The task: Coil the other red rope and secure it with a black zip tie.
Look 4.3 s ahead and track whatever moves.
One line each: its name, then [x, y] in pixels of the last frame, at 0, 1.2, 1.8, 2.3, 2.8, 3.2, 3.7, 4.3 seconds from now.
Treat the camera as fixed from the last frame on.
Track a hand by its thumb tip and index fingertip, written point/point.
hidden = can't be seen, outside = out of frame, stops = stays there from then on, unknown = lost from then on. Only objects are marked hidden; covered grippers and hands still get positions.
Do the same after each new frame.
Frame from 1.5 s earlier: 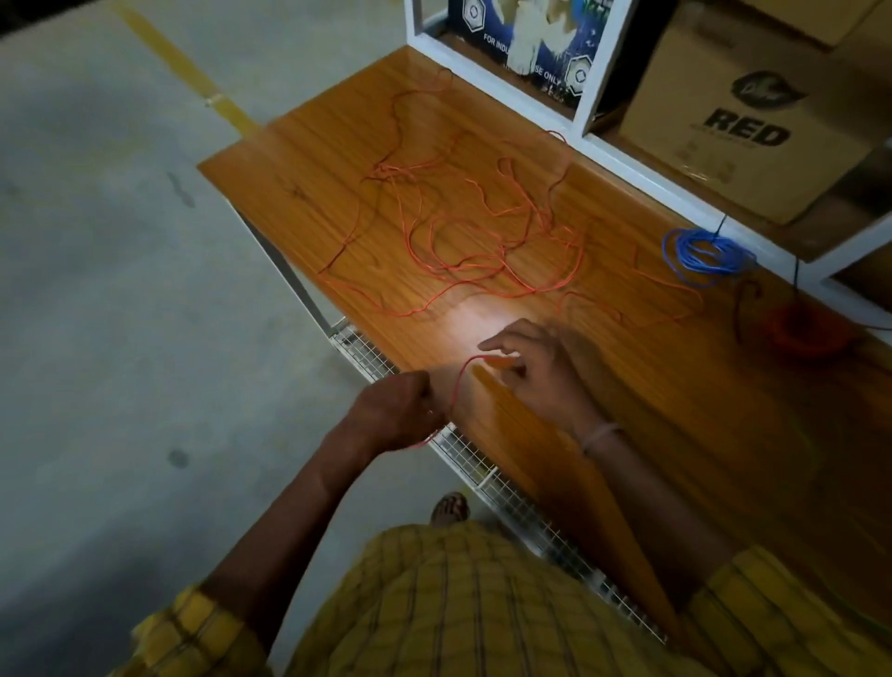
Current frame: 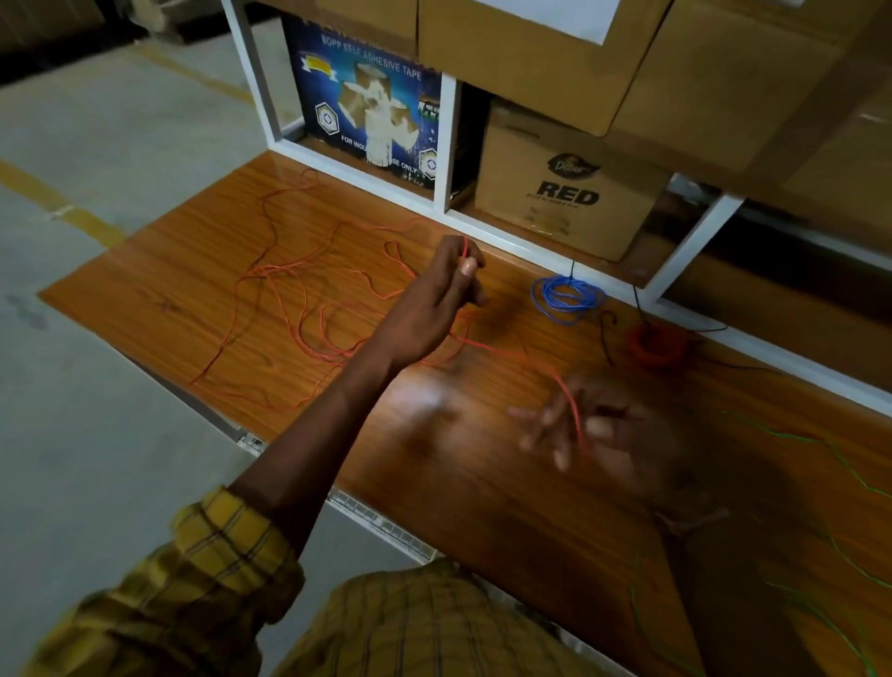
long red rope: [360, 307] [382, 304] [402, 315] [403, 309] [417, 291] [406, 312] [430, 303] [442, 308]
left hand: [469, 263]/[475, 270] [477, 243]/[492, 247] [525, 326]/[511, 335] [513, 307]/[497, 317] [515, 292]/[500, 284] [501, 360]/[483, 388] [479, 257]/[494, 281] [540, 325]/[539, 342]
right hand: [564, 421]/[540, 423] [520, 374]/[510, 405] [556, 391]/[556, 401] [619, 321]/[566, 375] [495, 383]/[494, 378] [652, 304]/[635, 311] [544, 375]/[546, 382] [591, 351]/[586, 368]

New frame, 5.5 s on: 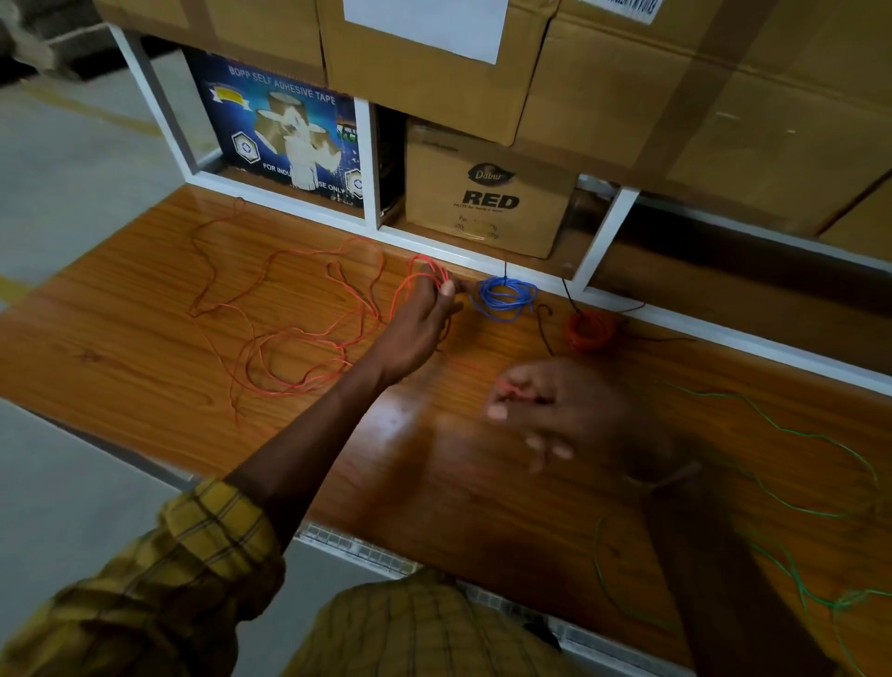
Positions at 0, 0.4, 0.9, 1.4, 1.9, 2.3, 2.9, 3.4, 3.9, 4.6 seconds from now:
long red rope: [369, 318] [397, 319] [420, 313] [398, 304] [421, 315] [437, 331] [420, 321] [437, 332] [429, 289] [446, 318]
left hand: [454, 284]/[465, 293] [471, 320]/[473, 334] [470, 309]/[519, 314] [461, 282]/[454, 242] [471, 317]/[488, 325] [464, 276]/[511, 300] [449, 265]/[460, 261] [470, 284]/[491, 307] [424, 191]/[474, 191] [465, 270]/[481, 306]
right hand: [488, 411]/[492, 414] [596, 284]/[552, 299] [525, 304]/[533, 327] [474, 405]/[473, 415] [578, 287]/[550, 315] [515, 299]/[522, 331] [474, 429]/[448, 406] [568, 247]/[551, 267] [457, 347]/[461, 348] [567, 251]/[534, 258]

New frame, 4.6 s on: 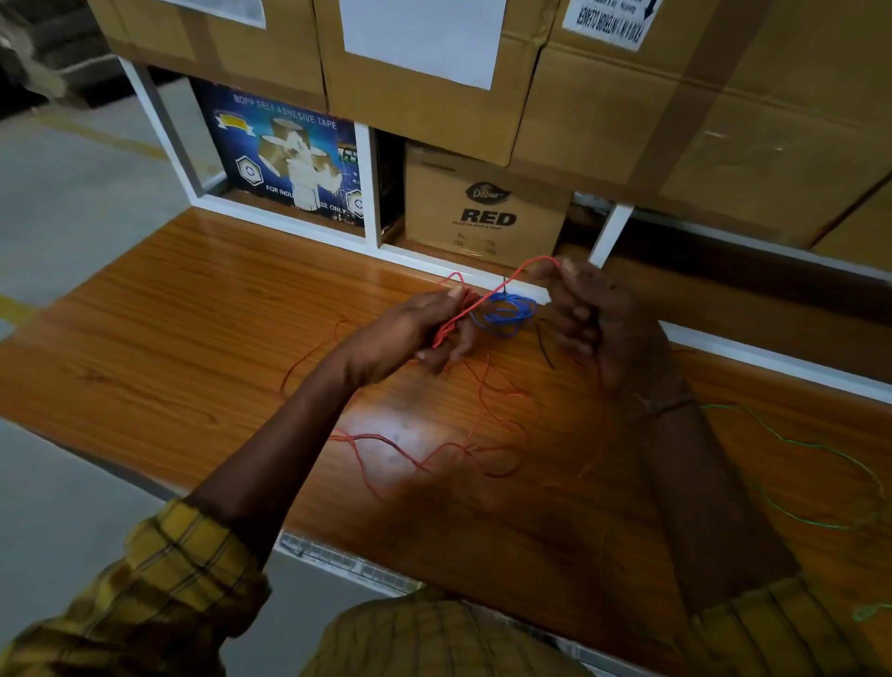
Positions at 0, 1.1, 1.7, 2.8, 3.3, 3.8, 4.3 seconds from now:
long red rope: [446, 335] [398, 299] [437, 368] [444, 374] [445, 327] [414, 308] [460, 365]
left hand: [464, 289]/[481, 323] [431, 288]/[427, 279] [459, 328]/[501, 341] [465, 326]/[488, 351] [444, 274]/[500, 277] [447, 287]/[458, 280] [476, 322]/[530, 345]
right hand: [563, 268]/[531, 276] [498, 376]/[495, 388] [500, 301]/[500, 318] [554, 301]/[540, 296] [477, 365]/[461, 377] [494, 422]/[495, 410] [549, 273]/[531, 291]

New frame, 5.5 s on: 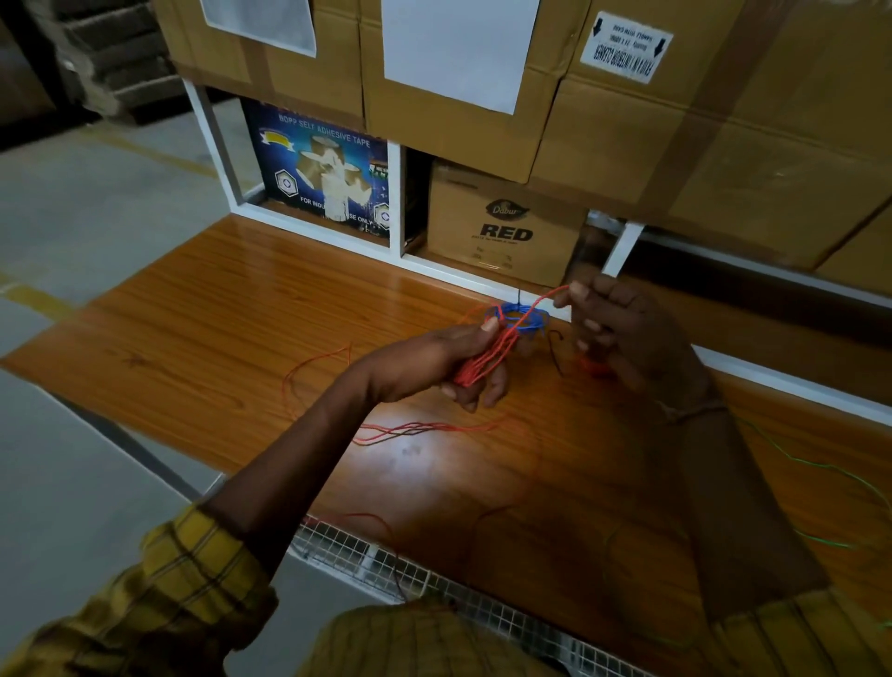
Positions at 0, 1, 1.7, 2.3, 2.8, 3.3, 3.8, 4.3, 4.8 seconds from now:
long red rope: [477, 370] [438, 290] [473, 319] [446, 288] [419, 279] [435, 303] [468, 331] [435, 297] [413, 280]
left hand: [501, 322]/[525, 369] [470, 285]/[473, 268] [458, 262]/[525, 288] [420, 241]/[480, 244] [455, 269]/[456, 255] [470, 328]/[464, 289] [482, 344]/[483, 358] [419, 245]/[432, 258] [446, 280]/[444, 281]
right hand: [572, 288]/[556, 307] [536, 385]/[515, 372] [514, 349]/[498, 333] [511, 353]/[505, 328] [503, 332]/[480, 342] [551, 306]/[527, 321] [538, 290]/[521, 310] [493, 352]/[482, 363] [475, 378]/[480, 384]

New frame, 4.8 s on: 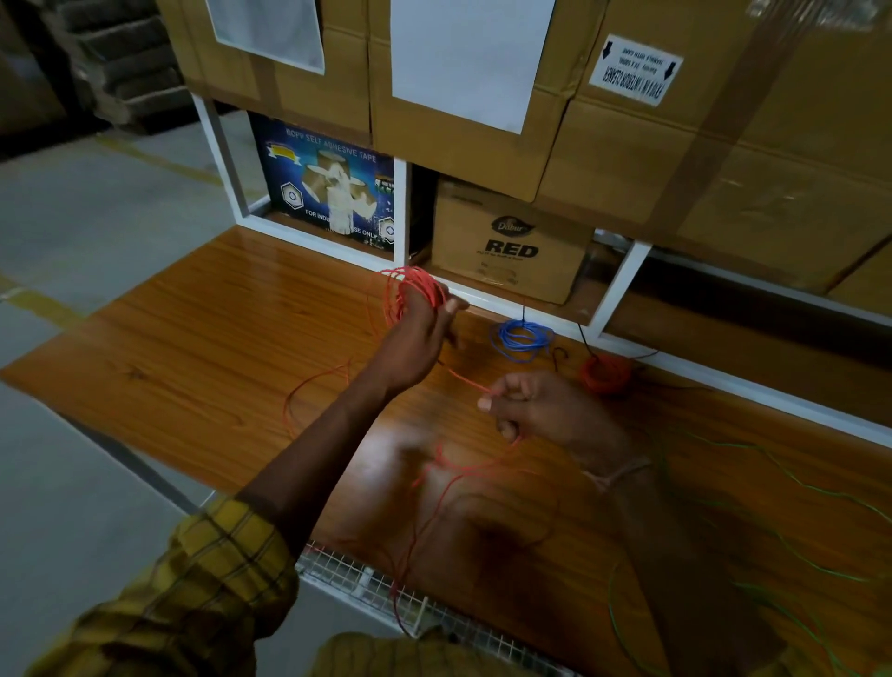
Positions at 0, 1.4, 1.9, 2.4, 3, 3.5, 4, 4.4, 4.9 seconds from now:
long red rope: [418, 300] [412, 291] [462, 308] [455, 309] [480, 347] [432, 293] [444, 312] [448, 342] [455, 324]
left hand: [451, 300]/[449, 301] [444, 284]/[452, 296] [496, 341]/[493, 327] [477, 349]/[473, 329] [481, 334]/[489, 367] [419, 252]/[440, 257] [480, 342]/[470, 332] [474, 376]/[478, 376] [463, 303]/[473, 322]
right hand: [479, 402]/[484, 407] [487, 390]/[473, 406] [540, 337]/[523, 357] [543, 327]/[544, 350] [523, 326]/[523, 345] [468, 386]/[474, 384] [509, 341]/[507, 360] [541, 307]/[538, 321] [482, 357]/[475, 383]

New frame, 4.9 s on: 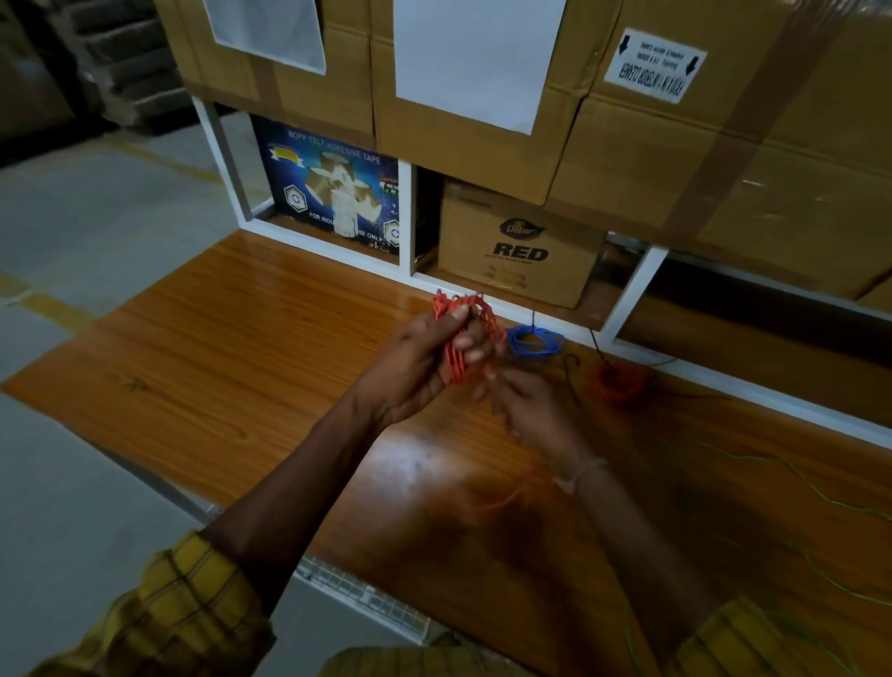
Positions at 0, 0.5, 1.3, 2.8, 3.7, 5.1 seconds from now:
long red rope: [463, 338] [441, 315] [460, 349] [431, 317] [447, 329] [452, 339]
left hand: [471, 318]/[482, 339] [477, 339]/[465, 316] [449, 311]/[452, 339] [403, 276]/[432, 287] [487, 350]/[477, 343] [481, 346]/[481, 363]
right hand: [491, 371]/[483, 397] [503, 419]/[497, 418] [520, 386]/[509, 378] [478, 422]/[466, 427] [572, 318]/[556, 347] [521, 356]/[518, 371]

